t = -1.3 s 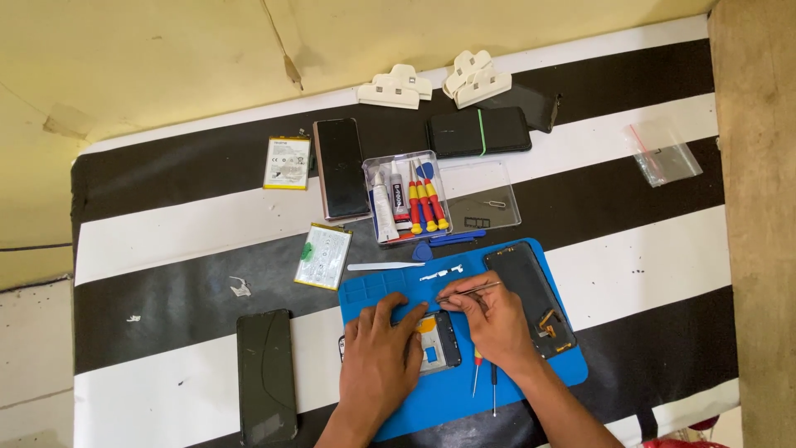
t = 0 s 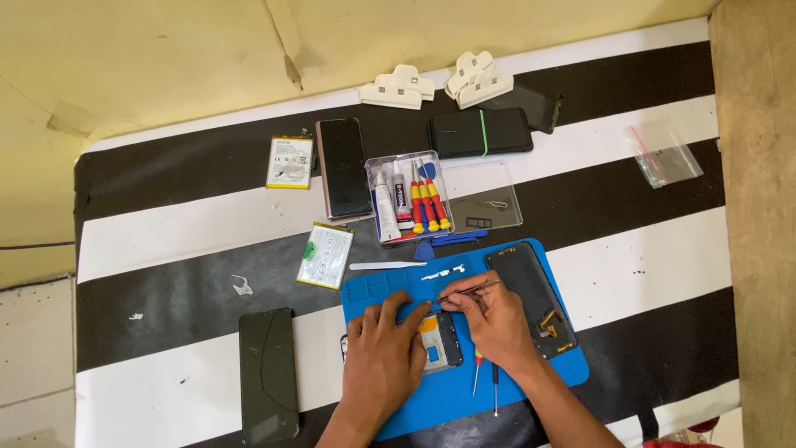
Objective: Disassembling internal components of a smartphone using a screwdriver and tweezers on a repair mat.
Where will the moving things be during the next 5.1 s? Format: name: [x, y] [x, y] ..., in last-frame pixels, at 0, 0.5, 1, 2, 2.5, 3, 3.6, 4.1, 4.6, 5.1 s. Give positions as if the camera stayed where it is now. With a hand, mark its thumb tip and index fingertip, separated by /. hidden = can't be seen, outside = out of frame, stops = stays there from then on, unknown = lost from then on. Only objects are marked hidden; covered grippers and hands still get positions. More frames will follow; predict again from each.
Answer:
silver metal tweezers: [469, 291] [467, 292] [478, 302] [479, 359] [469, 361] [466, 356] stops
left hand: [420, 335]/[426, 305] [420, 336]/[426, 305] [421, 335]/[422, 303] [411, 332]/[420, 303] [411, 334]/[416, 306] [412, 333]/[416, 307] [411, 333]/[417, 327] [408, 335]/[414, 334] stops
right hand: [454, 294]/[451, 290] [455, 296]/[456, 289] [463, 308]/[465, 298] [453, 356]/[461, 350] [446, 366]/[455, 354] stops

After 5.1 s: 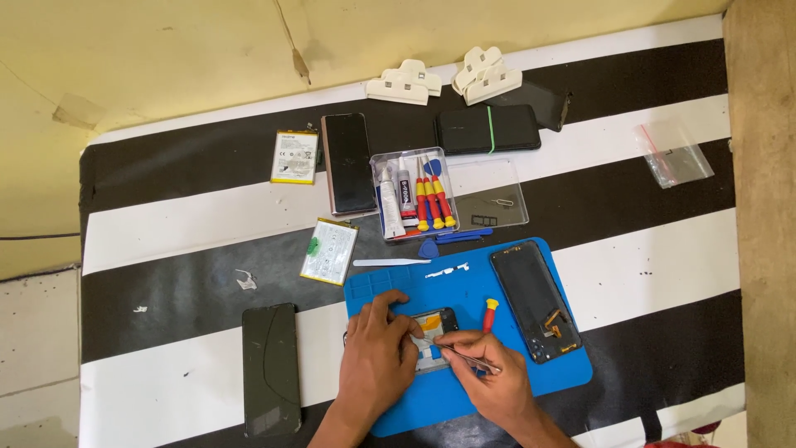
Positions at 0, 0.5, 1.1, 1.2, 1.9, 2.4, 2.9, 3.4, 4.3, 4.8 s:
silver metal tweezers: [464, 356] [464, 357] [465, 356] [464, 356] [471, 352] [470, 353] [470, 352] [467, 353] [468, 351] [480, 349]
right hand: [444, 360]/[457, 353] [445, 361]/[456, 351] [445, 360]/[457, 352] [445, 360]/[456, 352] [453, 354]/[462, 346] [452, 354]/[462, 347] [452, 354]/[462, 348] [449, 356]/[458, 348] [450, 355]/[459, 347] [458, 351]/[466, 346]

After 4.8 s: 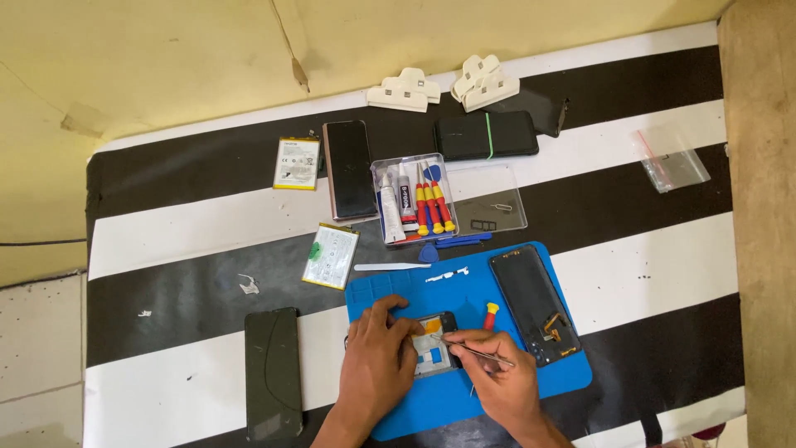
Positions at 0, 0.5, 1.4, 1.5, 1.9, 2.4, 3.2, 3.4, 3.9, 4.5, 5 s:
silver metal tweezers: [479, 353] [486, 334] [485, 334] [485, 335] [484, 335] [483, 336] [503, 334] [514, 333] [436, 282] [420, 287] [420, 287]
red and yellow screwdriver: [489, 321] [489, 321] [489, 321] [489, 321] [489, 321] [489, 321] [489, 321] [489, 321] [489, 321] [485, 337] [487, 358]
left hand: [410, 339]/[418, 332] [416, 339]/[420, 324] [415, 339]/[420, 325] [416, 339]/[421, 326] [418, 340]/[421, 326] [425, 343]/[438, 314] stops
right hand: [457, 356]/[466, 351] [469, 337]/[476, 330] [467, 337]/[475, 330] [467, 338]/[475, 330] [465, 338]/[474, 331] [465, 336]/[474, 331] [479, 334]/[490, 329] [490, 334]/[502, 325] [443, 295]/[435, 280] [471, 321]/[491, 292] [489, 370]/[490, 339]

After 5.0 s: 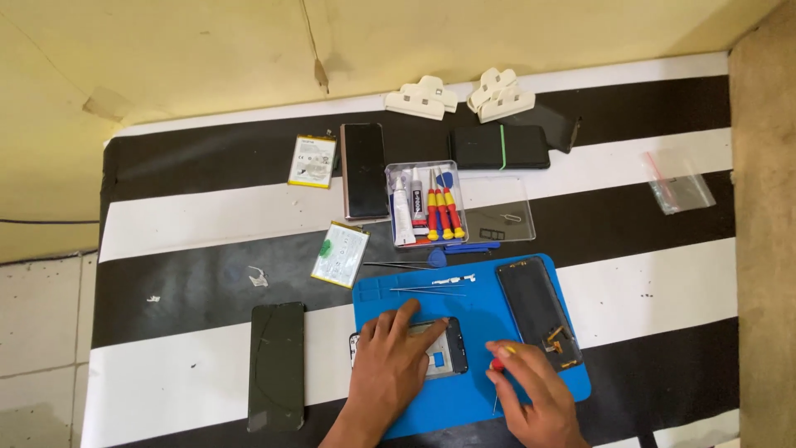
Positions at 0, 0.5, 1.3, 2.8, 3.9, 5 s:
red and yellow screwdriver: [500, 362] [480, 290] [486, 287] [455, 305] [461, 299] [458, 306]
right hand: [492, 375]/[496, 345] [469, 306]/[493, 263] [470, 303]/[498, 264] [454, 317]/[456, 294] stops

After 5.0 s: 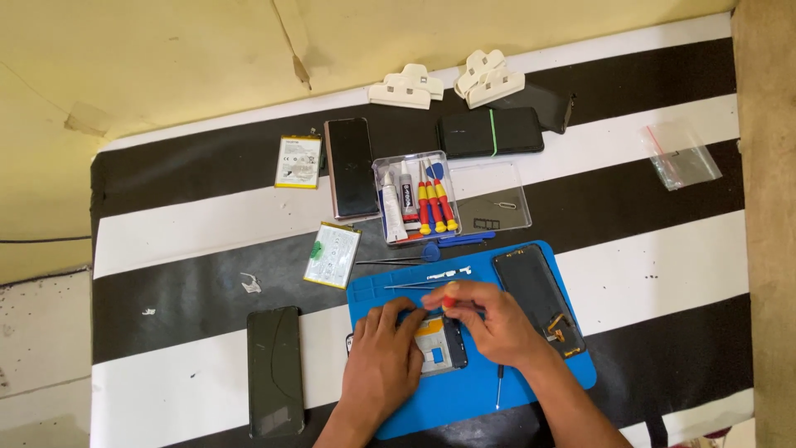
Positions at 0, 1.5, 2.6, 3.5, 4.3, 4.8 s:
red and yellow screwdriver: [449, 301] [449, 298] [445, 308] [516, 269] stops
right hand: [448, 313]/[447, 289] [442, 316]/[447, 285] [446, 314]/[446, 296] [492, 287]/[534, 251] stops

